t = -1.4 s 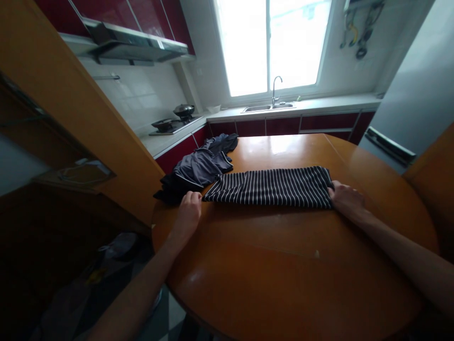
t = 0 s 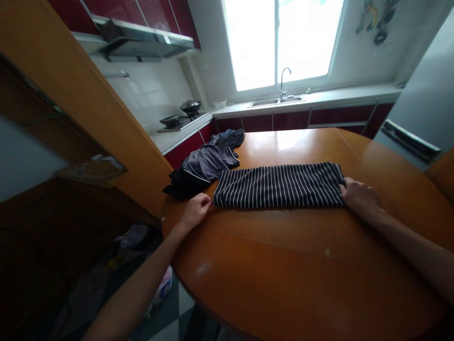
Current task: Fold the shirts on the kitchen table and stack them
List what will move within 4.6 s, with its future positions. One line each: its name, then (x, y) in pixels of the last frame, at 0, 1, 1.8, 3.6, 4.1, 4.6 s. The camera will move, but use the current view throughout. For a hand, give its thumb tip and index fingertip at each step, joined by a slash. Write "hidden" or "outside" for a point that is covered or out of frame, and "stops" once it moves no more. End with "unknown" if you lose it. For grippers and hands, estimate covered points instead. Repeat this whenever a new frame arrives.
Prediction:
black shirt with white stripes: (279, 187) (275, 185) (278, 186) (288, 190) (288, 191) (285, 189)
left hand: (213, 202)/(209, 205) (230, 181)/(232, 177) (245, 181)/(246, 172) (239, 175)/(236, 173) (284, 181)/(283, 171) (248, 173)/(245, 167)
right hand: (340, 184)/(343, 184) (320, 175)/(325, 166) (327, 167)/(328, 162) (343, 174)/(347, 175) (287, 180)/(288, 169) (331, 171)/(338, 167)

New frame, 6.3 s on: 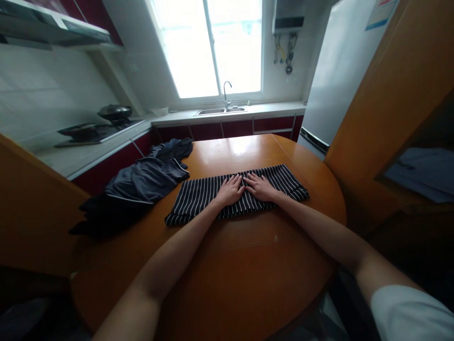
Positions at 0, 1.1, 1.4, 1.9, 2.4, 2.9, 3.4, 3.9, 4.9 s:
black shirt with white stripes: (239, 193) (238, 192) (238, 193) (226, 195) (227, 195) (207, 190) (205, 200) stops
left hand: (245, 186)/(243, 176) (258, 194)/(254, 181) (257, 193)/(254, 180) (248, 183)/(247, 165) (252, 176)/(245, 160) (194, 171)/(193, 156) (182, 201)/(185, 184) (180, 209)/(182, 194) (203, 199)/(203, 189)
right hand: (245, 186)/(244, 178) (283, 177)/(289, 175) (278, 173)/(278, 170) (247, 188)/(245, 175) (272, 161)/(267, 168) (246, 181)/(240, 173) (230, 215)/(220, 193) (236, 214)/(221, 198) (206, 197)/(203, 186)

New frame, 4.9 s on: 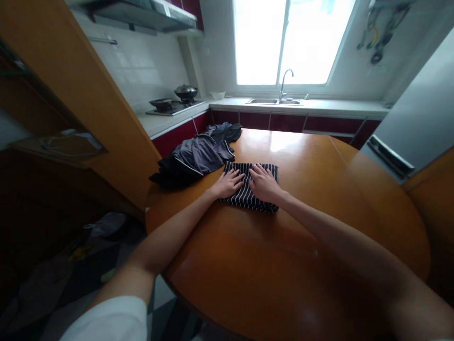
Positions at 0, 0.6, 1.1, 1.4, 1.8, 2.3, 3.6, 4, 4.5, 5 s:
black shirt with white stripes: (248, 186) (249, 186) (249, 184) (248, 185) (248, 186) (252, 183) (348, 167) (366, 168) (365, 169) (363, 170)
left hand: (243, 183)/(244, 175) (235, 174)/(234, 167) (235, 175)/(236, 168) (233, 174)/(235, 168) (223, 175)/(218, 180) (229, 181)/(224, 182) (233, 176)/(230, 179) (233, 176)/(232, 179) stops
right hand: (249, 183)/(248, 172) (275, 169)/(276, 168) (256, 216)/(248, 200) (269, 216)/(259, 215) (278, 184)/(279, 179) (276, 180)/(279, 178) (313, 171)/(316, 164) (327, 171)/(331, 163) (309, 175)/(312, 163) (329, 175)/(325, 168)

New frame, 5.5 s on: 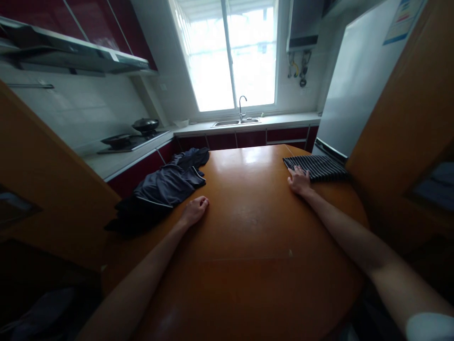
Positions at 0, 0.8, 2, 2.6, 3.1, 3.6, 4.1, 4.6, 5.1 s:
dark gray polo shirt with white piping: (169, 184) (169, 184) (176, 185) (177, 183) (178, 182) (191, 186) (195, 185) stops
left hand: (208, 200)/(209, 204) (227, 187)/(227, 183) (156, 180)/(149, 184) (163, 183)/(157, 186) (164, 189)/(151, 182) (221, 189)/(228, 179) (217, 186)/(214, 181) (216, 187)/(215, 182) (212, 187)/(216, 181)
right hand: (289, 178)/(289, 170) (267, 181)/(269, 177) (270, 182)/(270, 180) stops

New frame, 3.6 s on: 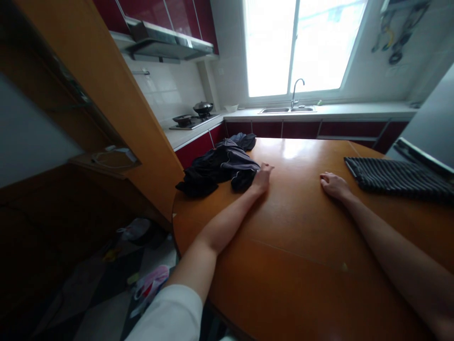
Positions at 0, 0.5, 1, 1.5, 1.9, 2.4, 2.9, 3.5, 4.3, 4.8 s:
dark gray polo shirt with white piping: (239, 166) (242, 166) (243, 164) (244, 164) (248, 165) (280, 174) (291, 182) (287, 183) (292, 182) (294, 182)
left hand: (266, 175)/(275, 167) (262, 172)/(259, 165) (261, 172)/(260, 168) (257, 171)/(261, 167) (260, 171)/(265, 167) (286, 187)/(300, 185) (286, 176)/(291, 172) (280, 173)/(284, 169) (284, 183)/(290, 172) (285, 183)/(295, 174)
right hand: (321, 180)/(318, 177) (321, 179)/(317, 177) (320, 178)/(317, 177) (320, 178)/(317, 178) (320, 178)/(317, 177) (319, 178)/(316, 177) (311, 172)/(305, 171) (298, 177)/(298, 180) (313, 172)/(311, 173) (309, 172)/(308, 174)

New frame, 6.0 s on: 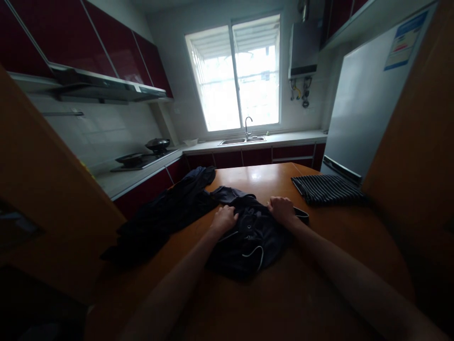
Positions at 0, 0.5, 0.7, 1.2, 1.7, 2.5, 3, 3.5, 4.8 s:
dark gray polo shirt with white piping: (250, 232) (255, 234) (257, 233) (255, 236) (253, 230) (257, 237) (258, 256) (247, 227) (271, 259)
left hand: (238, 213)/(236, 212) (238, 219)/(240, 220) (231, 222)/(231, 221) (241, 214)/(247, 210) (217, 199)/(218, 200) (244, 217)/(246, 221) (256, 225)/(259, 217) (237, 183)/(234, 173) (226, 201)/(222, 198)
right hand: (268, 203)/(269, 205) (270, 197)/(269, 198) (284, 196)/(284, 199) (267, 208)/(264, 202) (284, 191)/(283, 192) (271, 209)/(266, 213) (261, 207)/(259, 207) (274, 169)/(275, 166) (295, 195)/(292, 195)

